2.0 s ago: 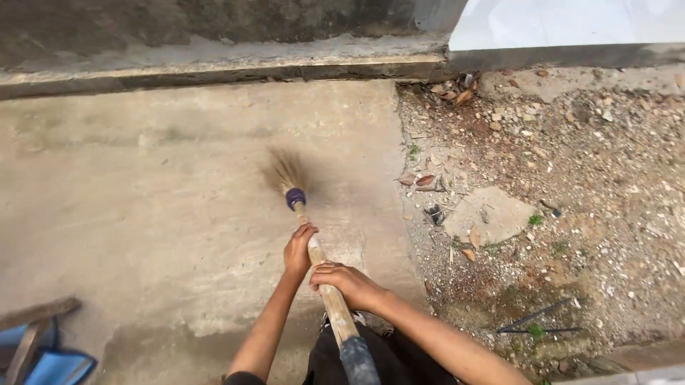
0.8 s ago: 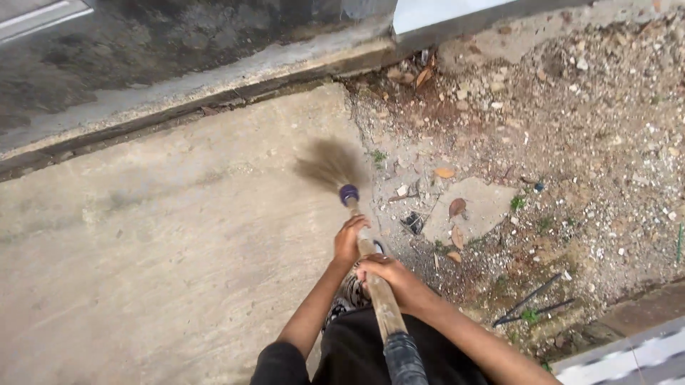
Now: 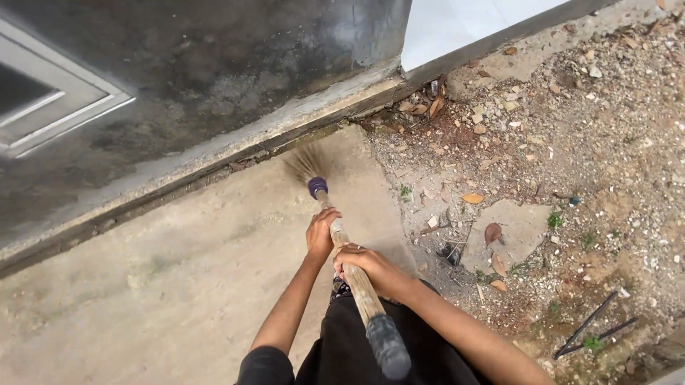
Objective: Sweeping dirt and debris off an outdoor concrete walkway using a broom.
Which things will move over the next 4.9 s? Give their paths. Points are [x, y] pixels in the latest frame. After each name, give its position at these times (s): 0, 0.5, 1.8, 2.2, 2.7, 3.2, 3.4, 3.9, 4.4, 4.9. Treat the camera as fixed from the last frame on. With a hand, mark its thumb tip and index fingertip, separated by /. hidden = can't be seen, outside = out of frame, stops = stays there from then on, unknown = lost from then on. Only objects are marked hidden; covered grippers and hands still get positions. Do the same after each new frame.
long-handled stick broom with purple collar: [335, 225] [400, 213] [518, 312] [512, 326] outside [374, 373] [429, 361] [371, 366] [392, 356] outside
left hand: [337, 230]/[342, 218] [400, 216]/[415, 213] [503, 312]/[513, 306] [501, 324]/[509, 320] outside [374, 358]/[372, 351] [425, 341]/[431, 336] [374, 346]/[378, 342] [393, 341]/[400, 339] outside
right hand: [342, 280]/[341, 276] [371, 254]/[370, 250] [530, 383]/[538, 383] outside outside outside outside outside outside outside

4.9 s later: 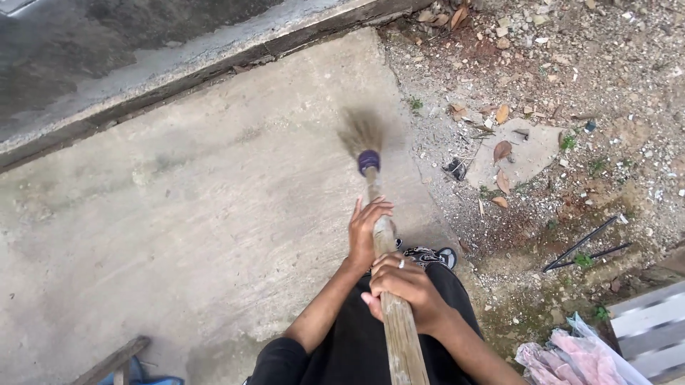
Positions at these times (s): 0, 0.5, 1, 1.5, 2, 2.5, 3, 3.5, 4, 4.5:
long-handled stick broom with purple collar: [380, 214] [365, 236] [449, 228] [390, 255] [550, 311] [474, 324] [516, 370] outside [396, 377] [342, 303]
left hand: [395, 221]/[393, 213] [371, 240]/[375, 235] [462, 238]/[462, 229] [389, 257]/[389, 244] [532, 310]/[538, 286] [462, 313]/[466, 303] [515, 357]/[513, 333] outside/[317, 374] [408, 356]/[412, 353] [345, 296]/[345, 283]
right hand: [361, 294]/[375, 297] [382, 284]/[391, 281] [424, 302]/[436, 304] [408, 302]/[409, 303] outside outside outside outside outside [364, 373]/[366, 372]

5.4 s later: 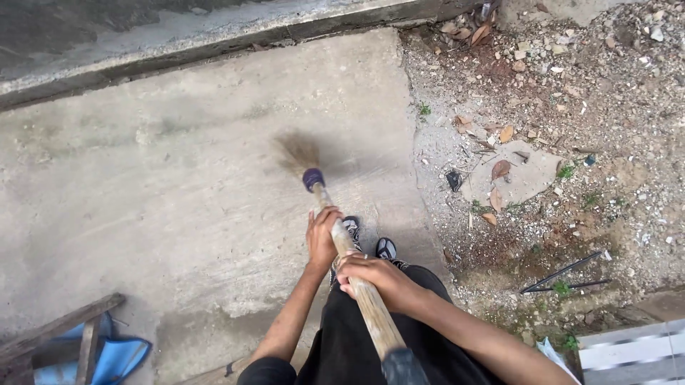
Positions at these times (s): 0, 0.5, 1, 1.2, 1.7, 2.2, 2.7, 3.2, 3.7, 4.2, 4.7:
long-handled stick broom with purple collar: [335, 222] [408, 218] [381, 206] [404, 214] [404, 255] [501, 313] [549, 378] [403, 361] [566, 361] outside outside
left hand: [342, 226]/[345, 215] [416, 233]/[423, 224] [388, 219]/[391, 210] [399, 215]/[417, 220] [400, 260]/[404, 256] [491, 312]/[500, 308] [537, 356]/[541, 352] [395, 343]/[395, 336] [554, 346]/[563, 340] outside outside
right hand: [341, 288]/[345, 287] [373, 272]/[375, 267] [356, 236]/[356, 240] [365, 251]/[366, 259] [412, 307]/[418, 306] outside outside outside outside outside outside

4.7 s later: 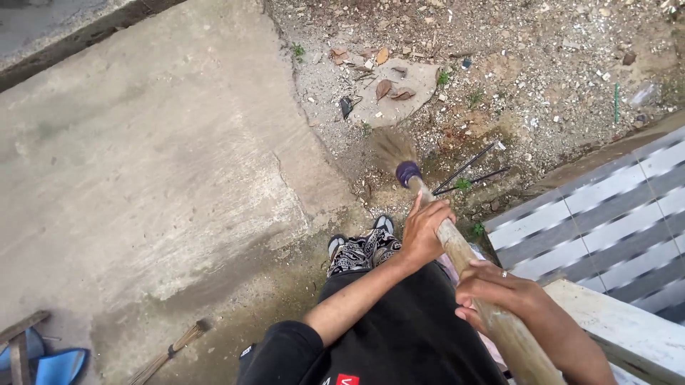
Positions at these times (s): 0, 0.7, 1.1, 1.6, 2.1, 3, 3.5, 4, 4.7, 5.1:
long-handled stick broom with purple collar: [442, 222] [388, 219] [401, 156] [425, 96] [445, 91] [409, 54] [351, 41] [421, 21] outside outside
left hand: [452, 229]/[454, 222] [401, 218]/[402, 213] [400, 159]/[401, 153] [421, 108]/[422, 103] [446, 107]/[449, 99] [419, 76]/[422, 73] [346, 61]/[355, 53] [422, 61]/[430, 47] [415, 2]/outside outside
right hand: [454, 312]/[459, 307] [376, 303]/[380, 310] [412, 192]/[410, 194] [456, 143]/[456, 144] [462, 133]/[455, 128] [403, 89]/[391, 79] [356, 60]/[351, 55] [410, 29]/[410, 27] outside outside

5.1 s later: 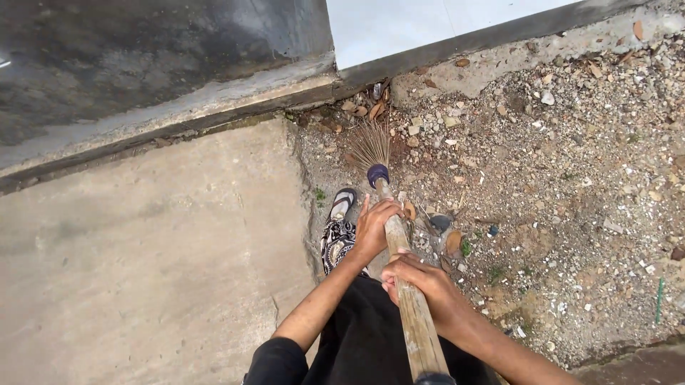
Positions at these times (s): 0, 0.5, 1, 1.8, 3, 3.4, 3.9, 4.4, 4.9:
long-handled stick broom with purple collar: [393, 221] [343, 105] [332, 71] [354, 79] [376, 112] [393, 99] [378, 105] [420, 93] [399, 105]
left hand: [403, 224]/[405, 215] [345, 126]/[353, 122] [337, 98]/[339, 92] [358, 110]/[360, 104] [378, 134]/[379, 129] [388, 136]/[392, 131] [377, 120]/[382, 117] [416, 126]/[420, 120] [386, 123]/[399, 121]
right hand: [385, 284]/[386, 285] [322, 103]/[319, 101] [316, 75]/[313, 79] [324, 97]/[327, 90] [358, 126]/[355, 126] [353, 116]/[345, 132] [362, 115]/[362, 111] [362, 119]/[383, 100] [374, 120]/[376, 115]

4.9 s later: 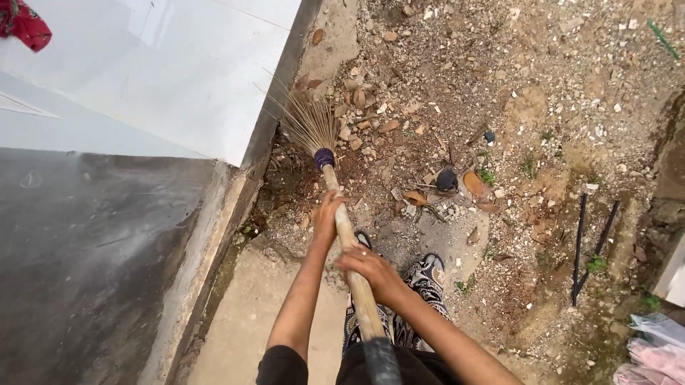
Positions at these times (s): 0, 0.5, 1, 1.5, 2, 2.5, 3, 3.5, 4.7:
long-handled stick broom with purple collar: [340, 211] [411, 250] [396, 230] [560, 262] [442, 319] [579, 376] outside outside outside
left hand: [340, 219]/[349, 206] [421, 248]/[426, 244] [389, 215]/[380, 207] [537, 259]/[546, 248] [427, 311]/[428, 293] [559, 332]/[563, 326] outside/[507, 368] outside outside
right hand: [345, 278]/[343, 274] outside/[420, 373] [418, 296]/[413, 282] outside outside outside outside outside outside

